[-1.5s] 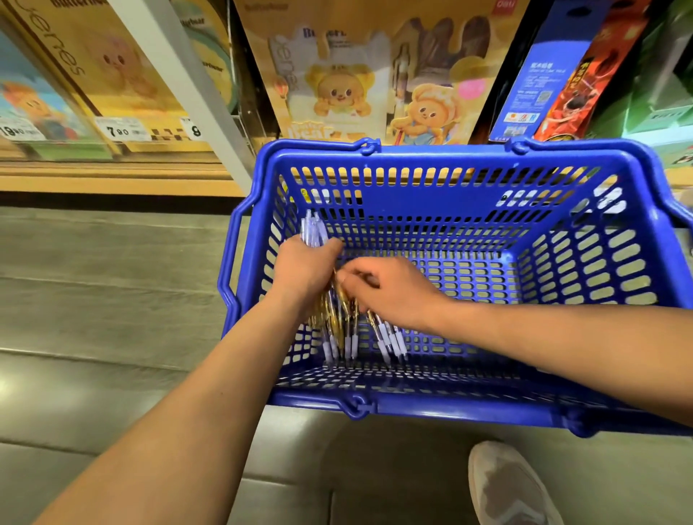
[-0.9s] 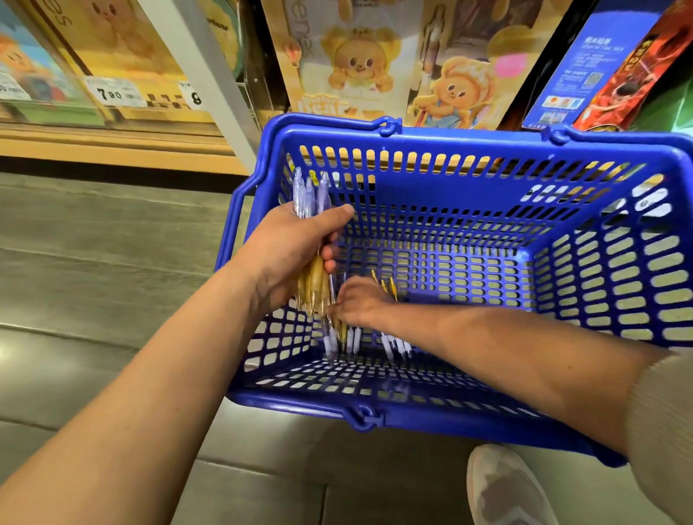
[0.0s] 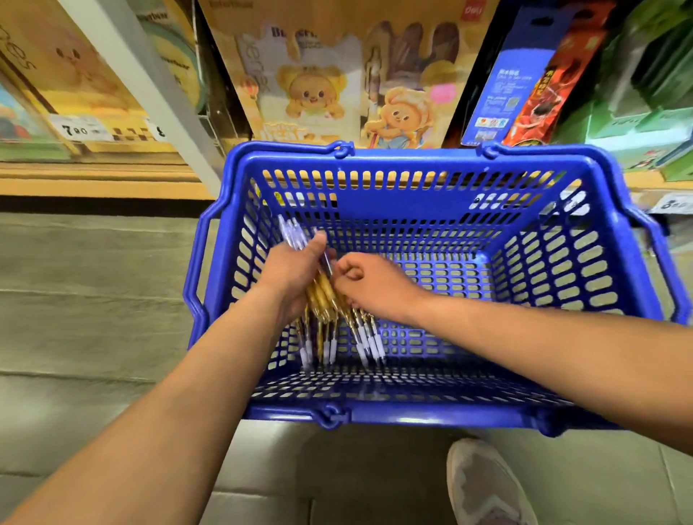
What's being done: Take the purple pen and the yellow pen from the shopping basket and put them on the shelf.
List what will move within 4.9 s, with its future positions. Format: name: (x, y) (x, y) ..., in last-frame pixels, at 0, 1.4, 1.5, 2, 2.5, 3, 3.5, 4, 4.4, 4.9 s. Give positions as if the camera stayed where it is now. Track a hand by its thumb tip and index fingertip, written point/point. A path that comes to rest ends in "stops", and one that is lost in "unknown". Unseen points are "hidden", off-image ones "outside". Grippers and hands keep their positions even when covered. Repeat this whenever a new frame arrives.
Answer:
first bunch of purple-and-yellow pens: (311, 271) (285, 266) (287, 262) (327, 265) (389, 266) hidden hidden hidden hidden hidden
purple-and-yellow pen: hidden hidden (326, 289) (366, 268) (441, 236) hidden hidden hidden hidden hidden
left hand: (322, 237)/(324, 251) (311, 226)/(312, 238) (309, 221)/(314, 233) (354, 246)/(359, 254) (413, 217)/(428, 237) unknown
right hand: (329, 277)/(326, 279) (311, 286)/(321, 296) (320, 274)/(324, 284) (359, 260)/(352, 259) (433, 228)/(417, 239) unknown

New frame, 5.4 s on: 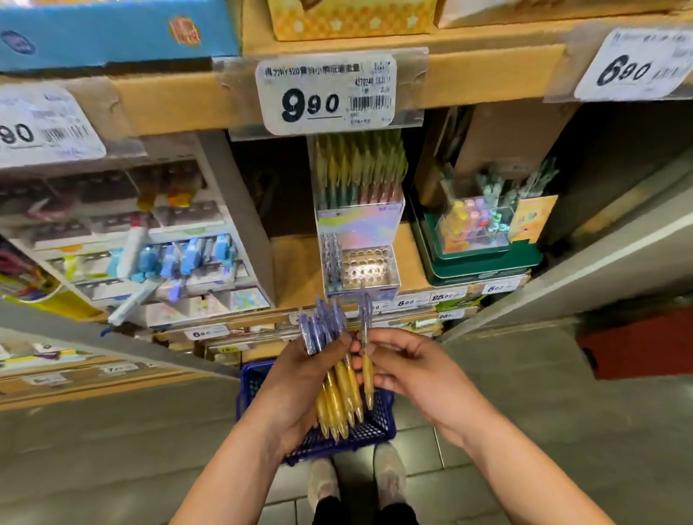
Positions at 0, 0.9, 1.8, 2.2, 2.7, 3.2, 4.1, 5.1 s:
first bunch of purple-and-yellow pens: (331, 370) (327, 333) (335, 335) (344, 339) stops
purple-and-yellow pen: (366, 350) (366, 231) (353, 247) stops
purple-and-yellow pen: hidden hidden hidden (361, 314) (373, 230) (358, 241) stops
left hand: (346, 338)/(356, 334) (337, 308)/(343, 306) (346, 311)/(355, 308) (354, 312)/(364, 310) (360, 314)/(366, 320) (359, 316)/(365, 324) (359, 315)/(364, 318) (356, 315)/(355, 311)
right hand: (367, 346)/(359, 335) (363, 241)/(363, 239) (359, 278)/(355, 285) (367, 289)/(364, 284) (381, 219)/(381, 216) (364, 235)/(365, 237) (369, 253)/(370, 258) (368, 237)/(367, 233)

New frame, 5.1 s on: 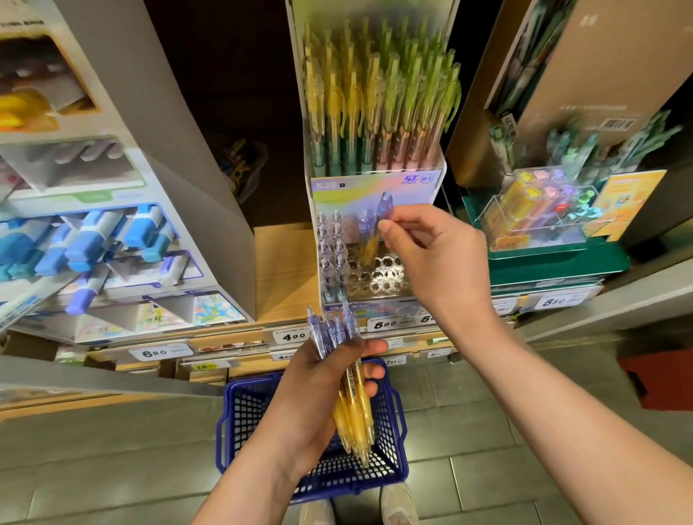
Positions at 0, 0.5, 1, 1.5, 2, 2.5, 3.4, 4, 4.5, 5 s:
purple-and-yellow pen: (376, 229) (365, 248) stops
purple-and-yellow pen: hidden hidden (356, 367) (410, 235) (380, 247) stops
purple-and-yellow pen: hidden hidden hidden hidden hidden hidden (382, 245) (366, 264) stops
purple-and-yellow pen: hidden hidden hidden hidden hidden hidden hidden hidden (356, 357) (396, 275)
left hand: (365, 341)/(362, 333) (358, 332)/(364, 324) (356, 325)/(367, 314) (351, 325)/(364, 318) (367, 353)/(377, 348) (359, 332)/(370, 317) (351, 326)/(362, 325) (351, 330)/(354, 332) (363, 326)/(377, 330) (356, 332)/(378, 336)
right hand: (385, 224)/(384, 217) (371, 262)/(372, 259) (358, 317)/(357, 314) (428, 220)/(427, 216) (386, 239)/(385, 234) (368, 294)/(367, 306) (397, 233)/(397, 223) (375, 260)/(376, 254) (358, 308)/(357, 319) (417, 248)/(412, 245)

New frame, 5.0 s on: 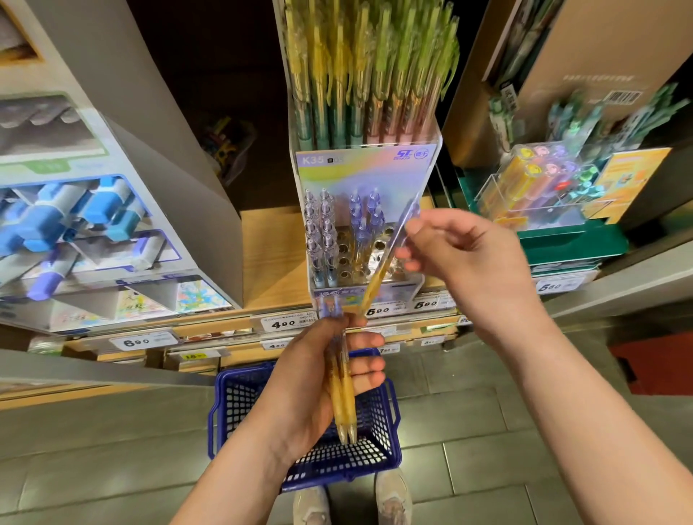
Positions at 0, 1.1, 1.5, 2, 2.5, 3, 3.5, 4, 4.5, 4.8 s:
first bunch of purple-and-yellow pens: (339, 370) (330, 355) hidden hidden hidden hidden hidden hidden hidden hidden
purple-and-yellow pen: (389, 255) (375, 240) stops
purple-and-yellow pen: hidden (352, 335) (376, 257) (364, 252) stops
purple-and-yellow pen: hidden hidden (322, 357) (326, 360) (350, 332) (377, 290) (383, 240) (377, 258) stops
left hand: (347, 317)/(370, 321) (347, 308)/(367, 304) (326, 299)/(354, 305) (334, 322)/(335, 318) (352, 312)/(363, 303) (359, 303)/(375, 304) (342, 303)/(363, 312) (335, 302)/(359, 311) (330, 301)/(355, 310) (293, 331)/(322, 341)
right hand: (411, 228)/(406, 225) (359, 286)/(362, 293) (393, 241)/(404, 225) (369, 253)/(373, 239) (375, 258)/(371, 263) (389, 271)/(386, 264) (394, 233)/(394, 225) (384, 261)/(387, 256) (394, 265)/(393, 257) (344, 331)/(344, 329)

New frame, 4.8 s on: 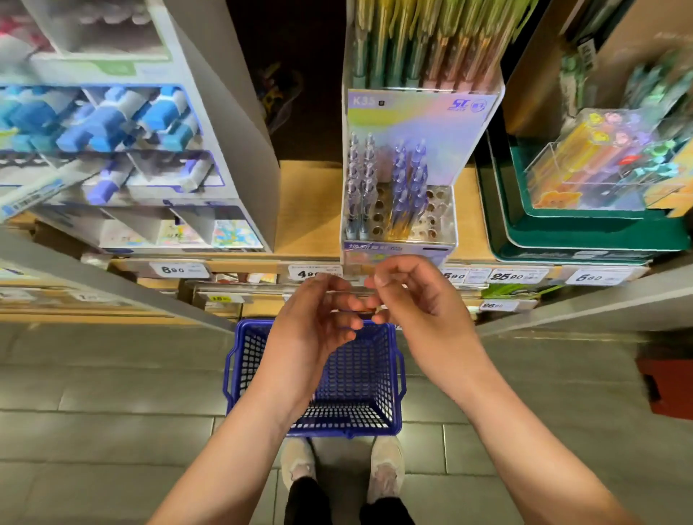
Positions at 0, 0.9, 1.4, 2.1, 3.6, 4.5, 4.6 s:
second bunch of purple-and-yellow pens: hidden (300, 383) (300, 383) (298, 385) (283, 378) (262, 372) (261, 373)
left hand: (322, 274)/(348, 287) (260, 387)/(268, 386) (289, 360)/(291, 366) (284, 364)/(287, 370) (295, 361)/(295, 367) (273, 352)/(271, 357) (272, 352)/(270, 357)
right hand: (374, 277)/(372, 276) (302, 379)/(303, 379) (304, 380)/(318, 383) (306, 381)/(311, 371) (284, 378)/(278, 368) (275, 391)/(285, 374) (274, 396)/(285, 368)

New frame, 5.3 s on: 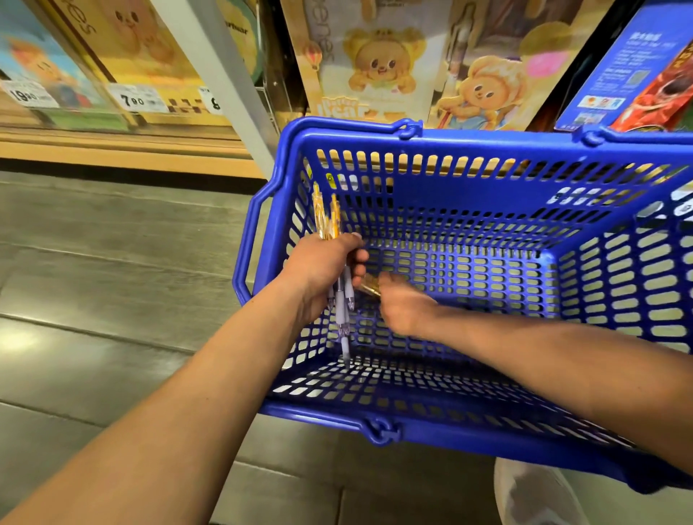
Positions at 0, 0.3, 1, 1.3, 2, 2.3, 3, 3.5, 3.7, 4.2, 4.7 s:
second bunch of purple-and-yellow pens: (336, 258) (349, 265) (346, 251) (346, 245) (348, 249) (348, 248) (371, 243) (396, 234) (396, 236) (376, 212) (393, 217)
small bunch of purple-and-yellow pens: (379, 294) (400, 260) (384, 256) (373, 251) (367, 255) (361, 260) (402, 248) (439, 243) (437, 241) (415, 211) (429, 217)
purple-and-yellow pen: (343, 336) (343, 336) (343, 336) (343, 336) (343, 336) (342, 329) (442, 276) (467, 250) (468, 241) (467, 242) (468, 230)
left hand: (360, 238)/(365, 247) (378, 223)/(370, 253) (380, 215)/(380, 234) (366, 218)/(365, 232) (376, 219)/(370, 228) (373, 221)/(370, 228) (395, 214)/(396, 224) (424, 207)/(424, 213) (421, 203)/(420, 210) (391, 175)/(385, 188) (425, 200)/(428, 214)
right hand: (387, 302)/(383, 284) (381, 267)/(380, 259) (373, 257)/(359, 220) (364, 241)/(367, 256) (388, 235)/(390, 275) (331, 333)/(348, 340) (414, 265)/(404, 264) (431, 242)/(421, 239) (434, 232)/(430, 232) (440, 230)/(429, 225) (433, 224)/(424, 222)

